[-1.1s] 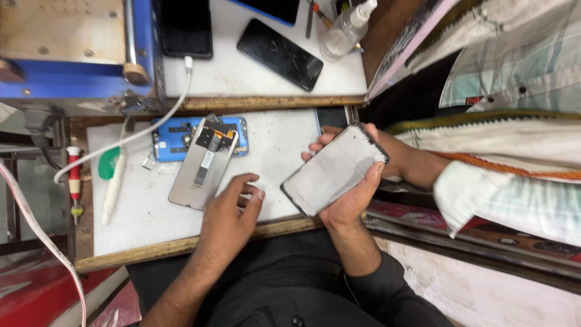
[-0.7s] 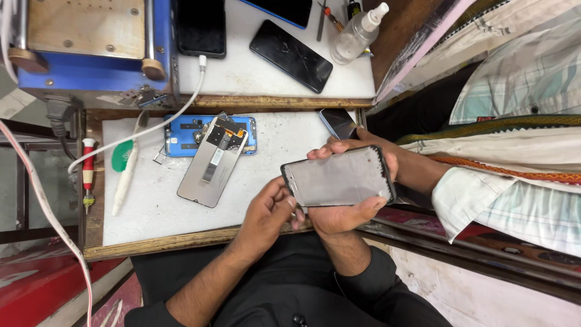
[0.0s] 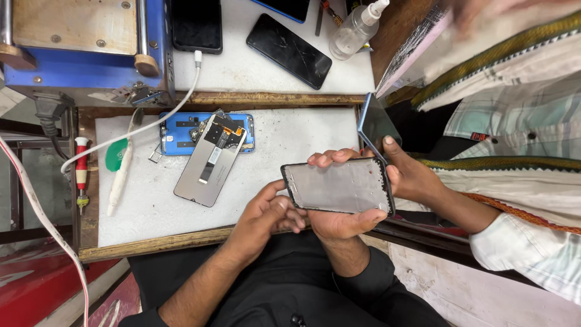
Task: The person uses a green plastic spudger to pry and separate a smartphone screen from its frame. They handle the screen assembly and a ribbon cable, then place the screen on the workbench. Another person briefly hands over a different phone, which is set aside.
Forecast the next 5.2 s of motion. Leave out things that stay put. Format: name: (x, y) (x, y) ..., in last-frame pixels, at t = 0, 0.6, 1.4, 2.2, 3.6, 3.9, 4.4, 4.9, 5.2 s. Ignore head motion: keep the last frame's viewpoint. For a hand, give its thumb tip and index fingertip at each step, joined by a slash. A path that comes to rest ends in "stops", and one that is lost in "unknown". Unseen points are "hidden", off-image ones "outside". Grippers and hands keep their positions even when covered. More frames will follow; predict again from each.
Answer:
black-edged phone frame with grey panel: (338, 186) (322, 202) (316, 204) (314, 207) (290, 237) (284, 245) (295, 232) (278, 241) (297, 222)
left hand: (285, 199)/(296, 187) (284, 196)/(295, 193) (283, 198)/(292, 195) (281, 199)/(290, 196) (279, 199)/(285, 198) (276, 197)/(283, 198) (285, 207)/(291, 197) (282, 208)/(277, 203) (277, 206)/(279, 207)
right hand: (386, 217)/(365, 158) (357, 241)/(363, 194) (345, 244)/(354, 201) (343, 246)/(349, 203) (311, 298)/(303, 269) (309, 314)/(301, 287) (320, 289)/(314, 259) (290, 306)/(280, 279) (314, 279)/(308, 249)

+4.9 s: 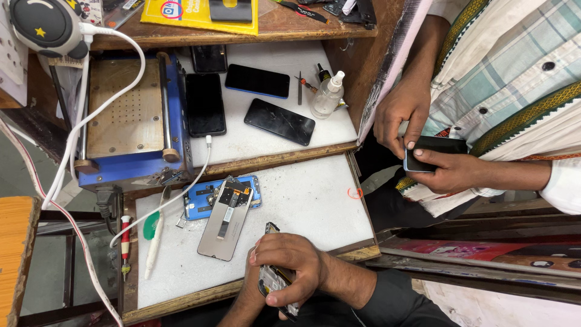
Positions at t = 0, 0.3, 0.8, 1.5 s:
black-edged phone frame with grey panel: (277, 280) (290, 259) (302, 246) (292, 220)
left hand: (287, 253)/(283, 250) (279, 250)/(281, 251) (284, 243)/(291, 245) (278, 237)/(287, 231)
right hand: outside/(262, 301) (299, 303)/(286, 273) (318, 279)/(316, 240) (328, 229)/(303, 197)

